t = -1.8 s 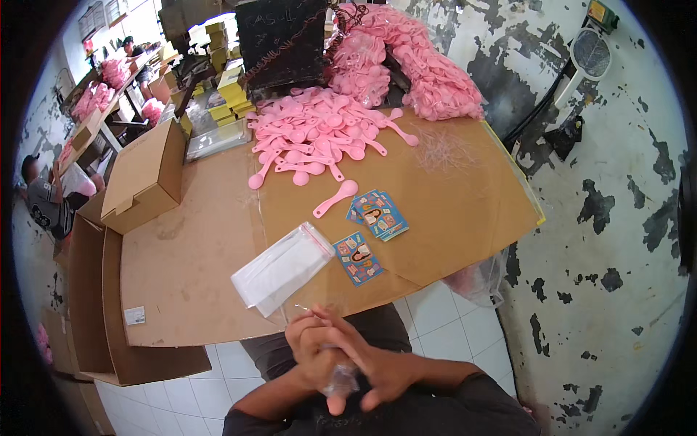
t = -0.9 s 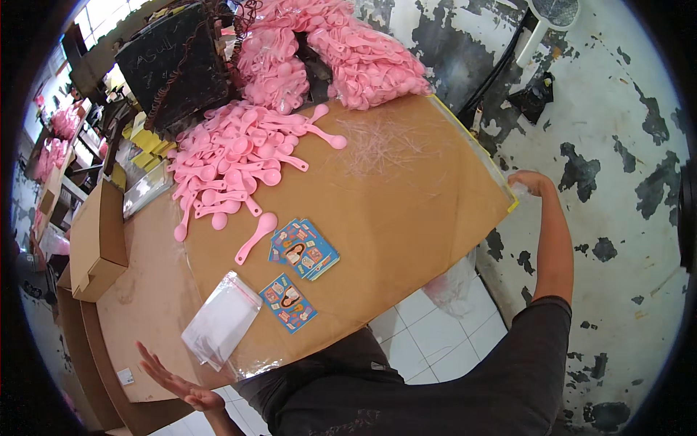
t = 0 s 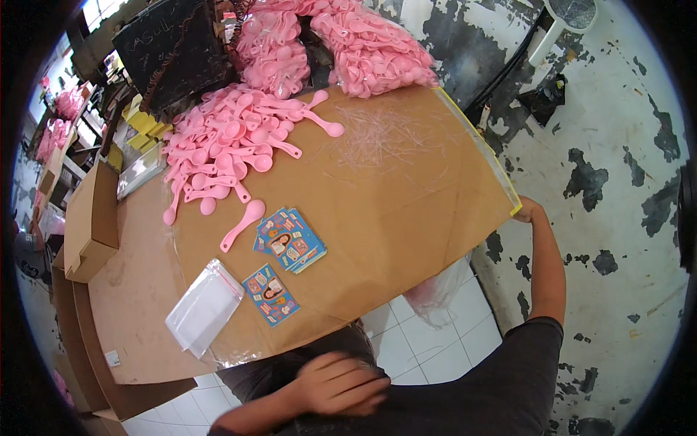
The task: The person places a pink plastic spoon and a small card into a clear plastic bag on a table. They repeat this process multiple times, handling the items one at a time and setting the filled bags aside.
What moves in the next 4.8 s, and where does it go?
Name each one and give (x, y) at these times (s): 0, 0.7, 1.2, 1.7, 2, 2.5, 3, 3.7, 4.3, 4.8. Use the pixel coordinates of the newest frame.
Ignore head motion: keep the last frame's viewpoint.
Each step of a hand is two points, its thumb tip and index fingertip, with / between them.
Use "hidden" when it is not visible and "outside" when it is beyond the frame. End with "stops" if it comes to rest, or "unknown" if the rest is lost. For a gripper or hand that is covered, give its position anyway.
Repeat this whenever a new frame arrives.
left hand: (380, 394)/(381, 380) (518, 222)/(504, 222) (498, 230)/(491, 222) (504, 231)/(498, 222) (507, 229)/(501, 221) (505, 225)/(500, 218) (495, 226)/(487, 223) (532, 291)/(526, 263) (373, 405)/(391, 368) (198, 297)/(187, 276)
right hand: (499, 201)/(493, 194) (503, 220)/(495, 217) (498, 228)/(488, 218) (479, 211)/(470, 199) (478, 208)/(469, 196) (479, 204)/(470, 192) (482, 199)/(472, 186) (513, 186)/(512, 166) (487, 161)/(493, 154) (306, 223)/(291, 196)

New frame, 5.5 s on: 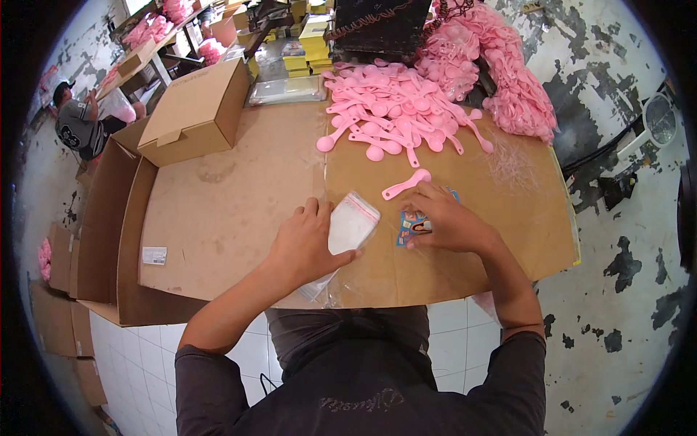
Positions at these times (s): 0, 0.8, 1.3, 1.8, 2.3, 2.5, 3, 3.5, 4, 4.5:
stack of clear plastic bags: (340, 242) (330, 258) stops
blue picture card with yellow back: (415, 228) (397, 182) (398, 181) (390, 189) (387, 203) (380, 215) (358, 210) (344, 225) (350, 230) (347, 231)
pink plastic spoon: (407, 183) (407, 183) (407, 183) (407, 183) (407, 183) (407, 183) (407, 183) (393, 190) (390, 182) (381, 188)
left hand: (352, 250)/(327, 212) (338, 197)/(335, 195) (349, 204)/(354, 193) (355, 212)/(357, 188) (354, 211)/(356, 183) (357, 220)/(364, 190) (356, 215)/(358, 181) (353, 205)/(355, 177) (361, 216)/(366, 193) (360, 213)/(366, 194)
right hand: (414, 246)/(403, 208) (387, 189)/(399, 175) (392, 177)/(394, 174) (386, 186)/(394, 183) (378, 216)/(389, 201) (372, 224)/(376, 205) (378, 200)/(372, 188) (400, 197)/(389, 186) (406, 166)/(406, 144) (401, 172)/(404, 151)

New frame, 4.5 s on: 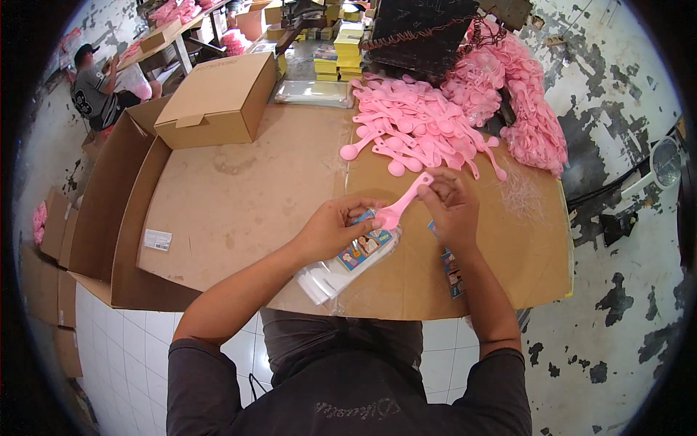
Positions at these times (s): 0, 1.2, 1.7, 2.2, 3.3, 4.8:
stack of blue picture cards: (449, 259) (451, 241) (439, 215) (450, 218) stops
blue picture card with yellow back: (363, 241) (356, 245) (356, 249) (355, 259) (378, 266) (371, 221)
pink plastic spoon: (402, 203) (356, 230) (358, 236) (351, 257) hidden (377, 198)
clear plastic bag: (355, 250) (354, 243) (355, 246) (350, 256) (376, 263) (372, 223)
left hand: (378, 225)/(385, 207) (370, 206)/(376, 196) (372, 210)/(378, 202) (376, 228)/(390, 215) (387, 232)/(387, 196) (358, 192)/(362, 184)
right hand: (423, 190)/(428, 170) (440, 278)/(455, 230) (429, 237)/(435, 197) (405, 219)/(388, 208) (397, 210)/(397, 192) (389, 197)/(383, 187)

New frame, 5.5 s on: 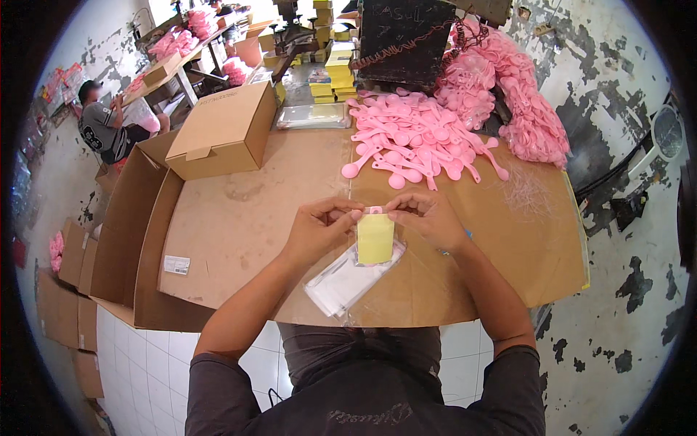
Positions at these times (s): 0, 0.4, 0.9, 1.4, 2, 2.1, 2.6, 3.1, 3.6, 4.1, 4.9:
blue picture card with yellow back: (375, 239) (374, 225) (121, 198) hidden hidden hidden hidden hidden hidden hidden hidden
blue picture card with yellow back: hidden hidden (443, 224) (445, 218) (402, 251) (400, 251) (405, 223) (390, 237) (374, 235) (365, 242) (367, 256)
pink plastic spoon: (375, 215) (255, 195) (123, 175) hidden hidden hidden hidden hidden hidden hidden hidden
pink plastic spoon: (497, 166) (497, 166) (497, 166) (497, 166) (497, 166) (497, 166) (497, 166) (497, 166) (497, 166) (487, 150) (399, 211)
clear plastic bag: (375, 239) (374, 225) (121, 195) hidden hidden hidden hidden hidden hidden hidden hidden
clear plastic bag: hidden hidden (354, 267) (358, 264) (359, 262) (360, 261) (346, 253) (353, 261) (361, 253) (361, 246) (362, 264)
left hand: (356, 218)/(360, 211) (352, 209)/(353, 194) (162, 213)/(171, 193) (364, 237)/(357, 228) (355, 229)/(356, 226) (352, 225)/(352, 224) (362, 219)/(362, 204) (374, 237)/(375, 211) (376, 236)/(377, 206) (373, 226)/(377, 206) (380, 238)/(385, 223)
right hand: (393, 215)/(387, 208) (387, 221)/(379, 200) (452, 204)/(455, 190) (453, 213)/(455, 205) (403, 247)/(396, 236) (403, 248)/(394, 237) (405, 218)/(400, 214) (396, 230)/(389, 209) (393, 228)/(388, 216) (486, 153)/(483, 140) (419, 193)/(418, 172)

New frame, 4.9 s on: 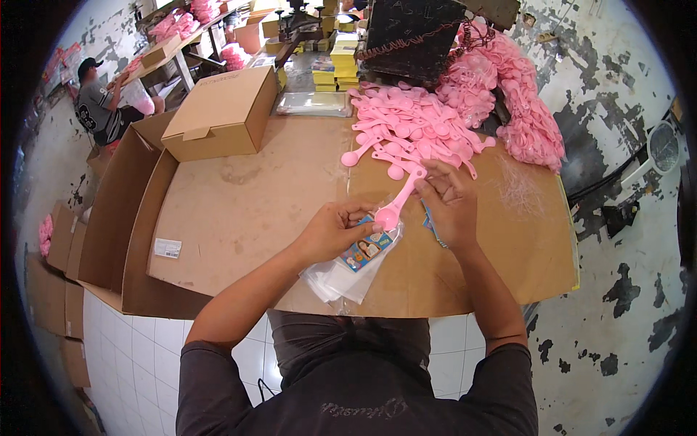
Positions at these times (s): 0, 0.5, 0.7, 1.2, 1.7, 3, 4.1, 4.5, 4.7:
blue picture card with yellow back: (365, 244) (367, 252) (354, 251) (368, 245) (362, 237) (379, 230) (371, 226) (207, 170) (147, 167)
pink plastic spoon: (401, 199) (366, 248) (376, 230) hidden hidden (378, 255) (380, 255) (234, 173) (145, 167)
clear plastic bag: (358, 253) (361, 255) (355, 251) (366, 246) (360, 239) (379, 231) (371, 228) (215, 171) (147, 166)
left hand: (379, 227)/(384, 212) (377, 228)/(387, 208) (373, 222)/(380, 184) (373, 208)/(378, 192) (363, 205)/(370, 187) (366, 207)/(372, 198) (356, 208)/(362, 192) (195, 196)/(204, 182) (225, 181)/(236, 167)
right hand: (420, 184)/(420, 163) (403, 213)/(395, 202) (407, 211)/(402, 199) (394, 191)/(394, 178) (443, 190)/(447, 190) (395, 206)/(390, 198) (388, 224)/(378, 201) (439, 208)/(438, 188) (456, 208)/(463, 199)

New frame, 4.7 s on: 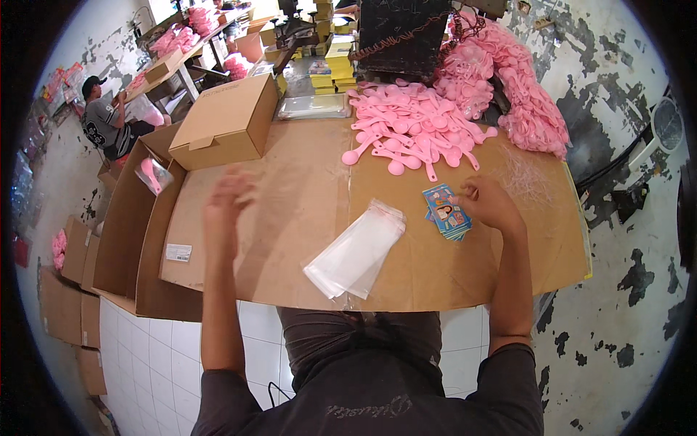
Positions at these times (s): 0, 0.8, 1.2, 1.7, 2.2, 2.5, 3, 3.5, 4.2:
blue picture card with yellow back: (444, 207) (402, 234) (407, 222) (414, 205) (398, 229) (401, 231) (396, 229) (375, 223) (366, 234)
clear plastic bag: (357, 249) (358, 246) (354, 233) (362, 244) (358, 250) (360, 250) (360, 253) (364, 237) (365, 232)
left hand: (229, 185)/(239, 172) (361, 220)/(357, 207) (356, 210)/(360, 208) (374, 228)/(379, 221) (377, 236)/(383, 207) (377, 237)/(385, 204) (378, 236)/(382, 201) (375, 222)/(371, 189) (373, 218)/(376, 197)
right hand: (459, 200)/(466, 190) (411, 224)/(409, 219) (406, 222)/(401, 212) (415, 199)/(412, 187) (402, 224)/(391, 215) (403, 222)/(395, 214) (393, 223)/(386, 214) (391, 217)/(389, 208) (487, 140)/(482, 130)

